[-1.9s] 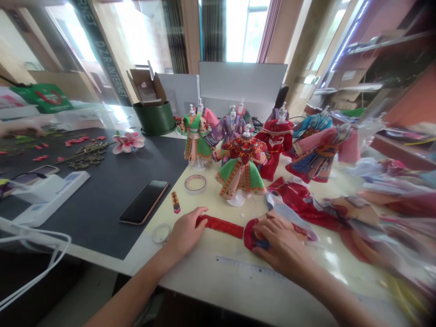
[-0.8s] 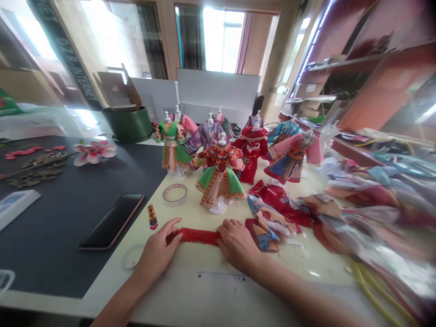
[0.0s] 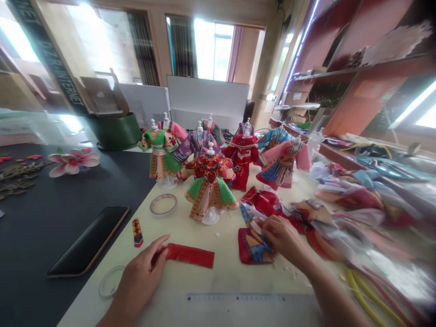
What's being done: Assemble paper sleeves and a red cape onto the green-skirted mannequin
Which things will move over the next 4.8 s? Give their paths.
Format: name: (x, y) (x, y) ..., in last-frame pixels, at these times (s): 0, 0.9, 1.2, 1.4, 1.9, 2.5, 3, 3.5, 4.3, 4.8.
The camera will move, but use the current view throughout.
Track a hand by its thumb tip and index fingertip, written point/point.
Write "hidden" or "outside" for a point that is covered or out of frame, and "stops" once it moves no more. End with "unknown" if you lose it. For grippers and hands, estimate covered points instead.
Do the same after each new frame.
blue and peach patterned fabric piece: (255, 241) (260, 239) (262, 239) (263, 239) (263, 247) (251, 231) (254, 242) (266, 236) (261, 229) (266, 249)
small peach fabric piece with neckline: hidden hidden hidden hidden hidden hidden hidden hidden (243, 220) (248, 230)
left hand: (165, 250)/(168, 238) (165, 249)/(161, 233) (196, 253)/(196, 234) (265, 253)/(256, 216) (250, 216)/(251, 217) (239, 213)/(238, 213) (236, 217)/(235, 213) (237, 214)/(238, 217) (258, 223)/(259, 225) (256, 241)/(260, 239)
right hand: (263, 228)/(266, 232) (310, 203)/(297, 203) (312, 205)/(292, 203) (308, 221)/(271, 207) (264, 235)/(257, 222) (253, 251)/(246, 253) (277, 225)/(276, 229) (298, 207)/(298, 214) (264, 235)/(264, 236) (297, 213)/(293, 210)

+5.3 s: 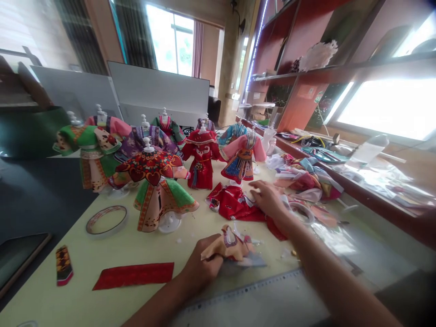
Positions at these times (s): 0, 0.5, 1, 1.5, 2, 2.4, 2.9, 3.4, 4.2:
blue and peach patterned fabric piece: (237, 258) (250, 272) (251, 272) (249, 259) (251, 260) (250, 261) (251, 262) (247, 261) (236, 261)
red embroidered fabric piece: (236, 203) (232, 204) (231, 202) (250, 188) (241, 168) (241, 183) (235, 184) (233, 177) (234, 177)
small peach fabric piece with neckline: (218, 243) (231, 256) (232, 255) (227, 248) (226, 250) (226, 249) (227, 249) (226, 248) (228, 235)
right hand: (253, 191)/(248, 185) (225, 189)/(222, 190) (242, 209)/(237, 202) (268, 154)/(267, 156) (264, 131)/(263, 131) (252, 143)/(251, 145) (243, 141)/(246, 142) (247, 133)/(250, 135) (244, 138)/(246, 139)

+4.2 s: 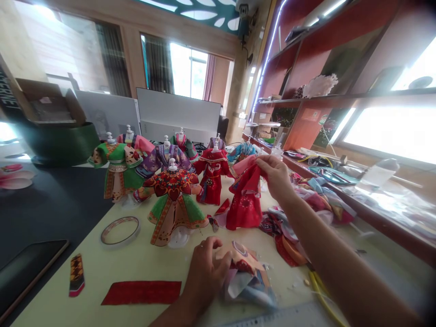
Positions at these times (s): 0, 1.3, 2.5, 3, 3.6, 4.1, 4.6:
blue and peach patterned fabric piece: (248, 285) hidden (259, 299) (259, 299) (259, 299) (259, 299) (267, 294)
red embroidered fabric piece: (245, 195) (220, 234) (229, 268) (249, 287) (254, 296) (231, 265) (226, 253)
tiny dark patterned fabric scrap: (213, 223) (213, 223) (213, 223) (213, 223) (214, 225) (230, 221) (245, 218)
left hand: (228, 253)/(222, 247) (225, 248)/(227, 245) (221, 242)/(227, 243) (247, 300)/(254, 277) (246, 316)/(253, 297) (226, 250)/(230, 235) (217, 227)/(216, 215)
right hand: (256, 160)/(258, 160) (227, 265)/(226, 273) (242, 255)/(239, 262) (221, 225)/(221, 219) (219, 224)/(218, 217) (243, 218)/(241, 216) (249, 290)/(246, 275)

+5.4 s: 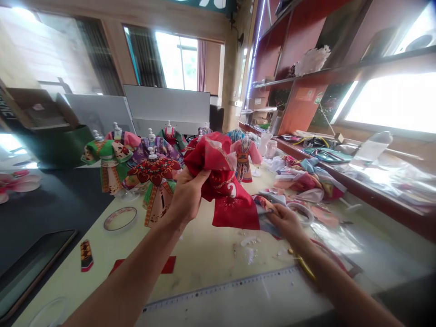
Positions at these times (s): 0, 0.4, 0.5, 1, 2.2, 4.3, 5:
blue and peach patterned fabric piece: (268, 214) (282, 203) (284, 203) (287, 202) (284, 202) (226, 231) (230, 226)
red embroidered fabric piece: (221, 177) (221, 175) (221, 174) (220, 209) (208, 205) stops
right hand: (265, 211)/(270, 217) (290, 199)/(295, 206) (292, 199)/(296, 206) (295, 197)/(299, 202) (297, 200)/(297, 201) (287, 207)/(286, 208) (246, 225)/(240, 224)

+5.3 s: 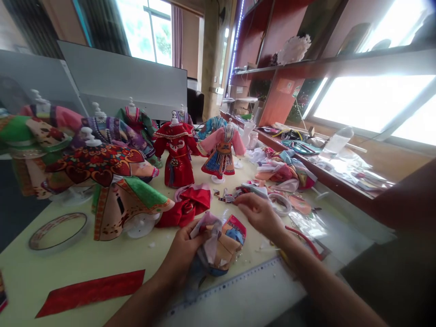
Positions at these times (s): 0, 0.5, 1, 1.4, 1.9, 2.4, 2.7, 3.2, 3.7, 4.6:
blue and peach patterned fabric piece: (219, 245) (217, 247) (218, 245) (224, 246) (220, 261) (208, 256) (208, 252) (205, 259) (206, 257) (208, 256)
green fabric piece with pink trim: (253, 192) (273, 175) (275, 188) (261, 206) (235, 231) (240, 225) (245, 227) (238, 268) (242, 266) (241, 257)
peach fabric piece with red hem: (261, 217) (261, 217) (261, 217) (261, 217) (261, 217) (261, 217) (261, 217) (262, 210) (283, 184) (282, 171)
left hand: (217, 232)/(214, 220) (215, 231)/(212, 220) (215, 231)/(213, 221) (219, 237)/(221, 225) (221, 247)/(232, 240) (209, 228)/(208, 225) (202, 221)/(198, 219) (206, 225)/(200, 225) (208, 226)/(204, 226) (209, 226)/(205, 225)
right hand: (237, 208)/(234, 203) (282, 162)/(279, 168) (297, 168)/(292, 171) (270, 193)/(267, 194) (246, 217)/(247, 225) (269, 212)/(273, 219) (277, 220)/(279, 224) (266, 213)/(268, 216) (304, 155)/(303, 164) (292, 150)/(293, 146)

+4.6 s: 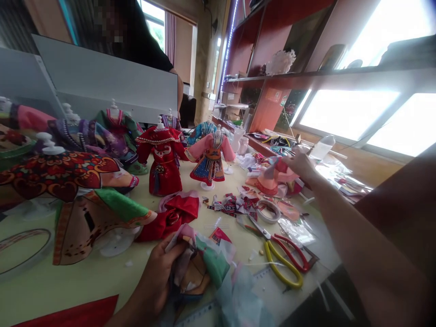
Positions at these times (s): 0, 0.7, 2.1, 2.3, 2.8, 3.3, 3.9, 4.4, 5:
small peach fabric piece with neckline: hidden hidden (255, 185) (247, 188) (226, 221) (250, 183) hidden hidden hidden
green fabric piece with pink trim: (227, 277) (227, 271) stops
peach fabric piece with red hem: (271, 178) (261, 184) hidden hidden hidden hidden hidden hidden hidden
purple patterned fabric strip: (233, 205) (233, 205) (233, 205) (233, 205) (233, 205) (233, 205) (233, 205) (252, 185) (248, 196)
right hand: (281, 157)/(282, 153) (258, 173)/(255, 181) (255, 168)/(257, 174) (247, 175)/(250, 180) (229, 204)/(230, 209) (257, 173)/(255, 170) (245, 198)/(242, 190) (266, 166)/(263, 167) (248, 213)/(253, 215)

